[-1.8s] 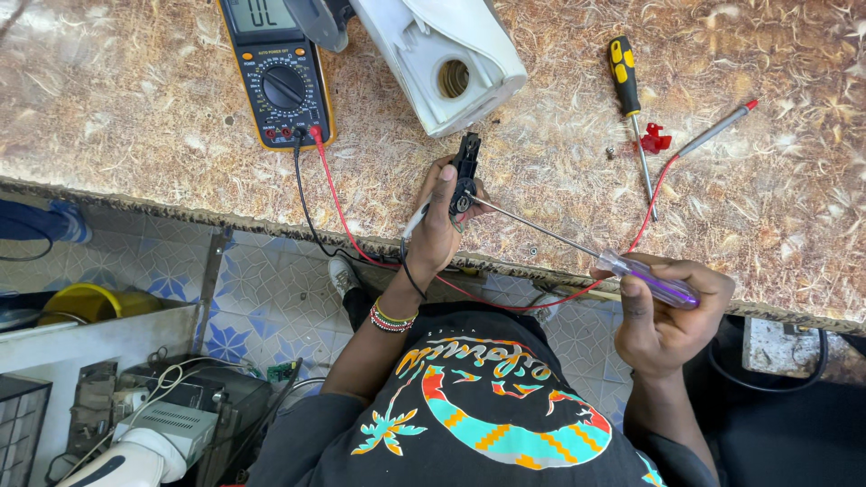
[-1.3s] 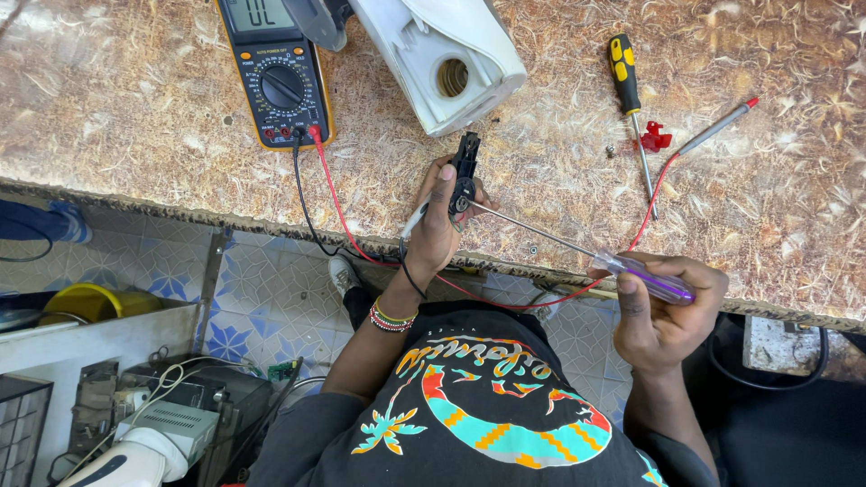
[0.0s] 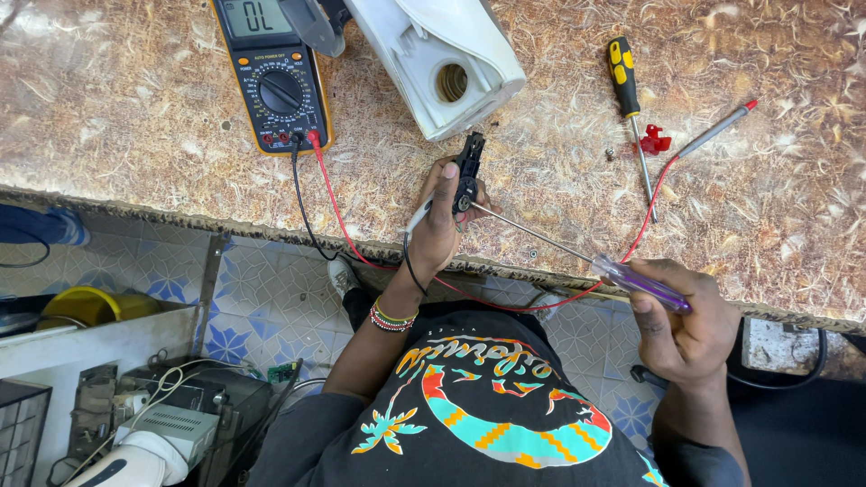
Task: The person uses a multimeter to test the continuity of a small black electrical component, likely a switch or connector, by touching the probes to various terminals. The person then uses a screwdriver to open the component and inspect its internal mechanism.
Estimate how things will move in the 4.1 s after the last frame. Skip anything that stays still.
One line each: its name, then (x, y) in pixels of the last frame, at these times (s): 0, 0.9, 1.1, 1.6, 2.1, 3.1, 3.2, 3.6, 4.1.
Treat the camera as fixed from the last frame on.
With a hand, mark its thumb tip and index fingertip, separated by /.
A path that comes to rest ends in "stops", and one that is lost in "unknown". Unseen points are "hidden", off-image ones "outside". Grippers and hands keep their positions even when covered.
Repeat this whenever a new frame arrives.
purple-handled screwdriver: (593, 260) (587, 247) (593, 247) (603, 240) (597, 240) (594, 239) (597, 236) (595, 235) (588, 232)
grey multimeter probe with black lead: (418, 216) (431, 221) (434, 222) (438, 224) (434, 223) (426, 219) stops
right hand: (643, 300)/(645, 266) (630, 279)/(648, 234) (631, 272)/(654, 261) (640, 266)/(669, 251) (622, 265)/(639, 240) (638, 263)/(656, 243) (636, 261)/(654, 238) (630, 256)/(642, 240) (670, 242)/(642, 244)

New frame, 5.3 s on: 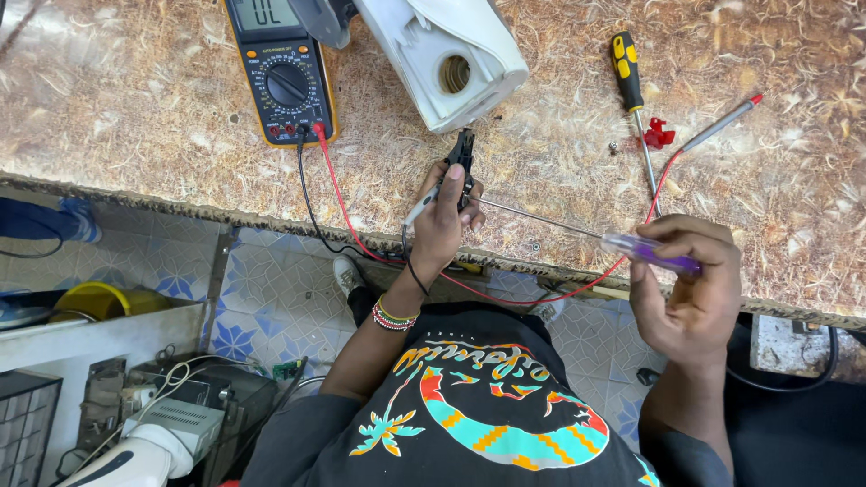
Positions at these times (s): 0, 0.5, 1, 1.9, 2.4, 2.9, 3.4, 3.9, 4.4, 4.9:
black kettle switch connector: (463, 168) (459, 165) (467, 174) (482, 163) (481, 160) (483, 161) (481, 161) (474, 164) (481, 172) (481, 171)
purple-handled screwdriver: (598, 235) (607, 236) (576, 185) (569, 179) stops
grey multimeter probe with black lead: (419, 207) (415, 207) (420, 218) (462, 216) (462, 213) (464, 214) (461, 212) (447, 210) (427, 208) (429, 206)
left hand: (457, 171)/(459, 184) (454, 168)/(458, 185) (454, 171)/(476, 172) (477, 179)/(482, 160) (476, 176)/(481, 159) (480, 176)/(483, 158) (473, 174)/(478, 158) (465, 171)/(481, 160) (460, 175)/(489, 165) (448, 179)/(466, 165)
right hand: (639, 258)/(670, 249) (665, 254)/(672, 240) (582, 215)/(601, 200) (497, 199)/(497, 198) (505, 200)/(503, 194) (497, 200)/(497, 199) (499, 203)/(500, 196) (531, 201)/(532, 193) (473, 207)/(486, 162) (474, 209)/(486, 167)

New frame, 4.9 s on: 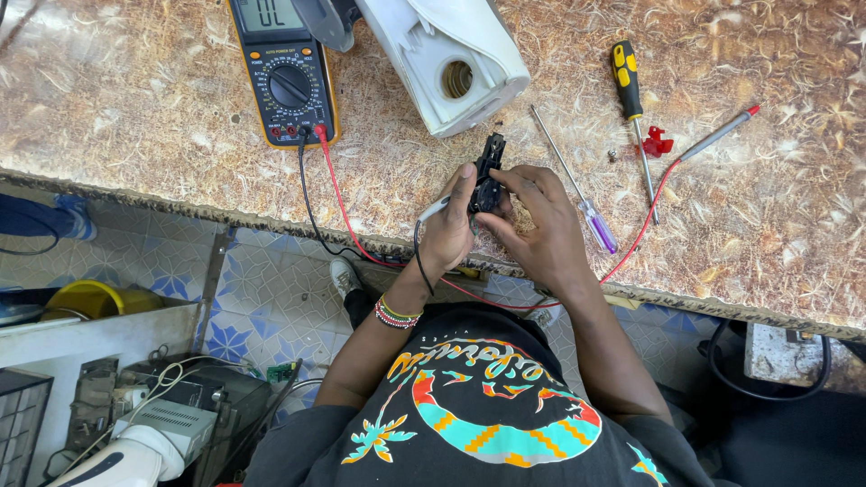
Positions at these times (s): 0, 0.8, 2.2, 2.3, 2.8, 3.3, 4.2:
black kettle switch connector: (487, 176) (482, 173) (522, 185) (534, 184) (484, 162) (479, 168) (514, 207)
grey multimeter probe with black lead: (433, 210) (427, 204) (492, 231) (498, 226) (436, 200) (424, 208) (440, 248)
round dark plastic cap: (489, 196) (532, 180) (545, 188) stops
left hand: (453, 183)/(470, 170) (469, 163)/(506, 166) (523, 201)/(517, 160) (527, 205)/(532, 160) (493, 179)/(496, 161) (467, 164)/(497, 164) (498, 235)/(545, 190)
right hand: (480, 214)/(494, 172) (523, 200)/(543, 161) (520, 216)/(499, 204) (516, 216)/(502, 201) (546, 216)/(531, 195) (520, 218)/(515, 198) (560, 241)/(542, 199)

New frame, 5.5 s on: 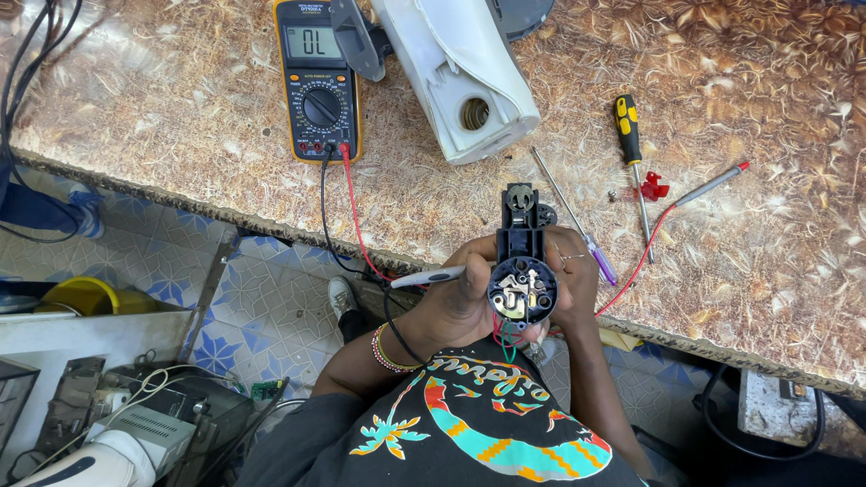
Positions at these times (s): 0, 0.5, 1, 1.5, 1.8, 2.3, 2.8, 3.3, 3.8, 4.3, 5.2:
black kettle switch connector: (521, 264) (519, 260) (515, 259) (515, 259) (516, 259) (517, 260) (515, 260) (530, 234) (537, 240) (539, 237) (535, 232)
grey multimeter probe with black lead: (428, 277) (426, 271) (422, 271) (421, 272) (422, 272) (423, 273) (422, 272) (451, 249) (478, 273) (481, 277) (477, 271)
left hand: (477, 266)/(555, 271) (473, 253)/(550, 269) (466, 250)/(549, 268) (467, 250)/(550, 268) (469, 250)/(550, 266) (468, 252)/(550, 267) (469, 250)/(547, 266) (519, 227)/(553, 233) (544, 261)/(555, 229) (550, 256)/(560, 224) (543, 255)/(555, 221)
right hand: (567, 298)/(532, 242) (555, 302)/(535, 239) (545, 290)/(532, 238) (542, 290)/(532, 239) (538, 282)/(532, 238) (540, 274)/(532, 240) (538, 275)/(529, 239) (584, 257)/(588, 245) (563, 255)/(568, 248) (564, 248)/(571, 246) (563, 245)/(569, 247)

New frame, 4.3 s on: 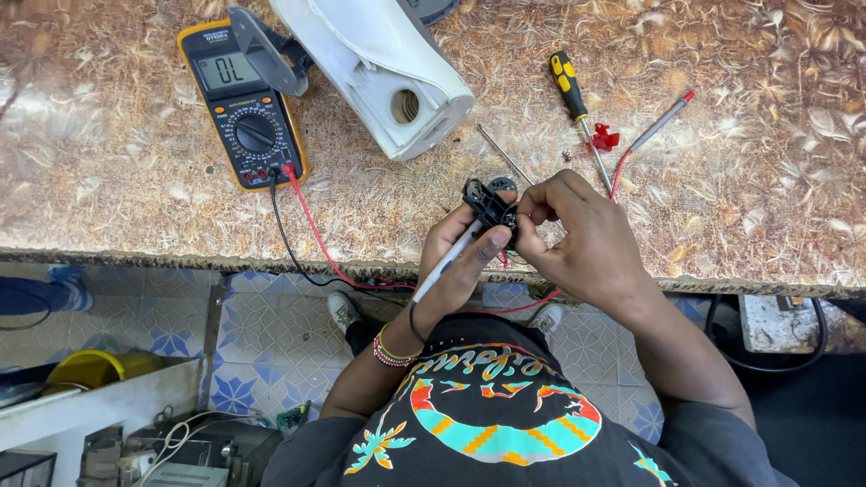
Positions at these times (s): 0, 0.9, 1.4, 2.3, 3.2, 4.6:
grey multimeter probe with black lead: (444, 264) (440, 259) (443, 265) (426, 252) (436, 252) (418, 246)
left hand: (505, 228)/(511, 193) (499, 228)/(506, 192) (508, 235)/(509, 198) (484, 217)/(502, 194) (496, 224)/(505, 197) (483, 212)/(506, 216)
right hand: (519, 217)/(524, 213) (519, 214)/(525, 214) (519, 216)/(523, 217) (507, 223)/(502, 215) (512, 222)/(508, 218) (512, 227)/(505, 221)

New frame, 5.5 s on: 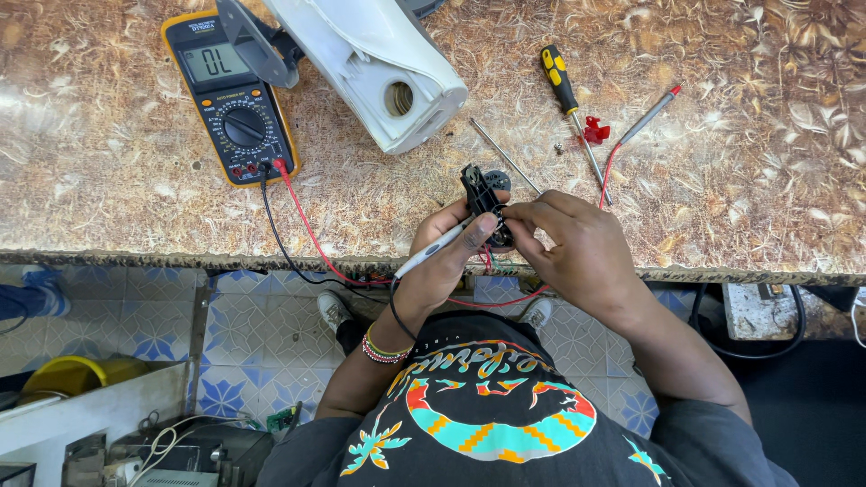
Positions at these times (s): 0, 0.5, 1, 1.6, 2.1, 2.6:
small metal contact ring: (502, 215) (501, 212) (499, 206) (503, 209) (518, 213) (564, 193)
right hand: (510, 219)/(506, 214) (507, 215)/(508, 209) (507, 212)/(508, 208) (511, 215)/(514, 207) (526, 223)/(528, 209) (574, 195)/(562, 194)

